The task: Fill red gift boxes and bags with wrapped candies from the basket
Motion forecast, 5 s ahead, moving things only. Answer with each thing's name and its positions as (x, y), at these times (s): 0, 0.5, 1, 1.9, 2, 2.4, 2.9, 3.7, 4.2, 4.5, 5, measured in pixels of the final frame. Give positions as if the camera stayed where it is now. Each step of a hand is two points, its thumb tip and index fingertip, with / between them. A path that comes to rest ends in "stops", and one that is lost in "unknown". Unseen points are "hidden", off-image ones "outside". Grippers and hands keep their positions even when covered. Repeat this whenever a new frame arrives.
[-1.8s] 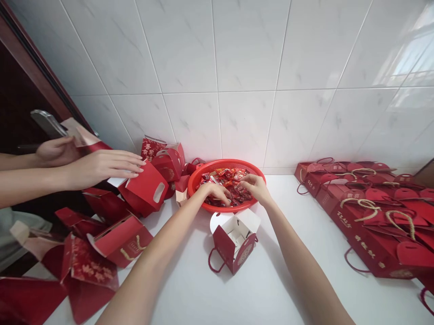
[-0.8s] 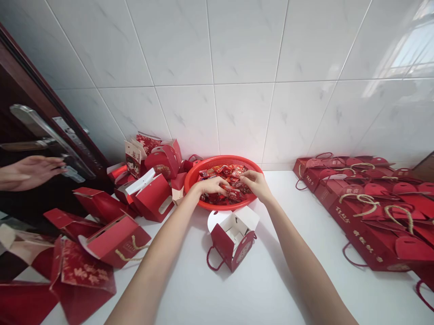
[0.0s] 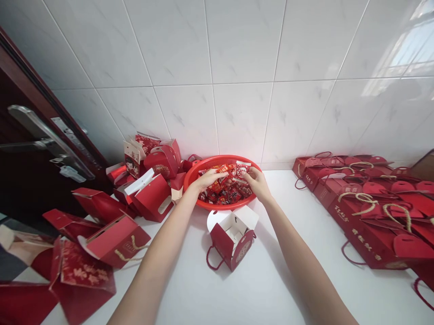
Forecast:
red and white wrapped candy: hidden hidden hidden hidden hidden hidden hidden (220, 185) (215, 165) (211, 165) (211, 165)
left hand: (232, 173)/(233, 177) (233, 178)/(230, 178) (229, 178)/(229, 175) (227, 180)/(227, 173) (226, 178)/(226, 176) (227, 180)/(229, 173) (230, 185)/(233, 171) (227, 184)/(227, 187) (220, 169)/(217, 176) (227, 206)/(231, 202) (230, 189)/(232, 186)
right hand: (240, 171)/(240, 172) (240, 171)/(241, 173) (239, 172)/(240, 175) (240, 172)/(240, 174) (240, 172)/(241, 175) (238, 174)/(241, 175) (231, 178)/(231, 177) (244, 171)/(246, 170) stops

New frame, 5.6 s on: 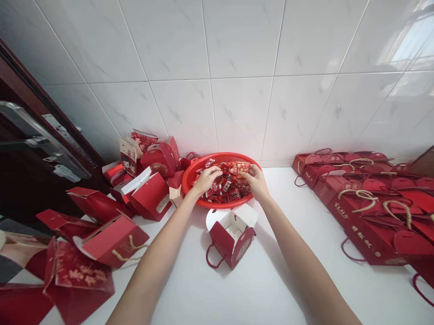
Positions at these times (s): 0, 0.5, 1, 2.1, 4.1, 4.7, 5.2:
left hand: (222, 172)/(220, 176) (226, 173)/(226, 175) (217, 178)/(223, 171) (231, 185)/(230, 166) (224, 205)/(232, 202) (230, 183)/(230, 185) (224, 175)/(223, 178)
right hand: (240, 172)/(242, 167) (231, 181)/(232, 174) (235, 175)/(235, 171) (230, 179)/(233, 169) (238, 171)/(240, 167) stops

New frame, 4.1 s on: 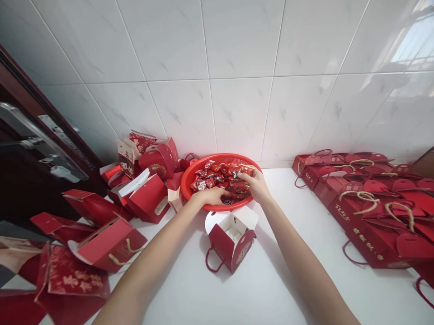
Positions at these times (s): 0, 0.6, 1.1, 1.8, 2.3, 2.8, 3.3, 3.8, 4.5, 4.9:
left hand: (223, 207)/(231, 204) (230, 184)/(230, 187) (224, 176)/(223, 180) (234, 201)/(232, 202) (228, 175)/(223, 182) (225, 170)/(223, 176) (224, 171)/(226, 173) (215, 184)/(220, 183) (224, 185)/(220, 188) (224, 183)/(223, 184)

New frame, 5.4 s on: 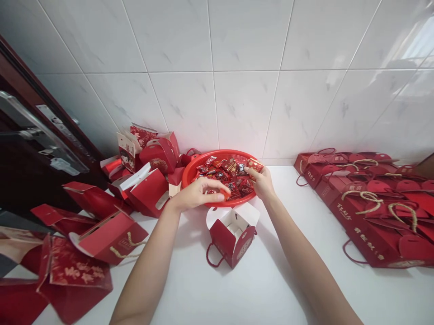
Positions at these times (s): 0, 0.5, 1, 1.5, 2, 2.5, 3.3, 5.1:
red gift box with red cord handles: (233, 236) (232, 238) (232, 240) (232, 244) (234, 247) (245, 251) (236, 234) (234, 236)
handful of wrapped candies: (247, 167) (246, 168) (239, 200) (235, 216) (234, 211) (238, 213) (242, 213) (231, 243)
left hand: (226, 194)/(229, 192) (225, 214)/(206, 223) (210, 238)/(209, 231) (207, 245)/(210, 232) (207, 249)/(218, 226) (217, 252)/(234, 228) (214, 233)/(232, 213) (223, 223)/(219, 220)
right hand: (243, 167)/(245, 163) (243, 172)/(242, 164) (239, 207)/(231, 197) (235, 221)/(226, 222) (233, 220)/(225, 218) (239, 224)/(228, 221) (245, 221)/(235, 219) (257, 281)/(244, 262)

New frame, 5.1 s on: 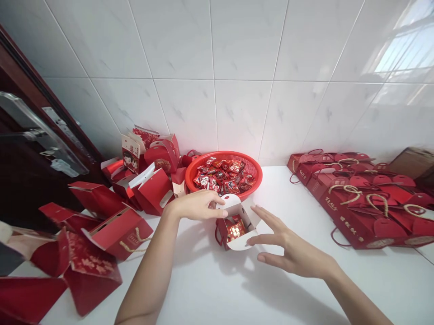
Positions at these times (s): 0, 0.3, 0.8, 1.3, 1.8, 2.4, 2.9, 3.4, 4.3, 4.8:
red gift box with red cord handles: (237, 227) (235, 226) (235, 232) (235, 233) (240, 235) (254, 243) (258, 260) (332, 301) outside outside
left hand: (227, 213)/(223, 213) (221, 218)/(225, 209) (227, 222)/(228, 214) (237, 231)/(230, 222) (237, 230)/(242, 217) (249, 222)/(254, 199) (284, 255)/(289, 203) outside/(348, 255) outside outside
right hand: (259, 260)/(247, 246) (253, 256)/(244, 247) (248, 231)/(246, 218) (252, 216)/(247, 211) (257, 220)/(259, 224) (287, 225)/(286, 216) (263, 233)/(264, 212) (316, 272)/(314, 239) outside (433, 225)/outside

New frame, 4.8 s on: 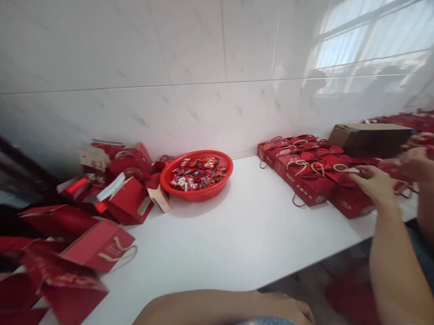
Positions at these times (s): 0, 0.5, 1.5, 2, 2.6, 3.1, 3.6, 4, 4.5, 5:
red gift box with gold rope handles: (100, 246) (100, 246) (147, 243) (219, 218) (207, 219) (207, 226) (208, 222) stops
small shiny wrapped candy: hidden hidden hidden hidden hidden hidden hidden (181, 174) (194, 163) (207, 158)
left hand: outside (211, 204)/(219, 201) (143, 228)/(144, 228) (217, 205)/(223, 213) (198, 218)/(201, 200) (202, 225)/(202, 204) (197, 210)/(203, 200) (179, 180)/(186, 178) (194, 166)/(197, 162) (174, 175)/(182, 174)
right hand: (346, 175)/(354, 171) (286, 190)/(287, 182) (240, 223)/(235, 222) (234, 215)/(229, 195) (224, 230)/(220, 222) (223, 217)/(219, 225) (225, 205)/(217, 206) (204, 167)/(204, 170) (191, 170)/(193, 166) (202, 155)/(201, 163)

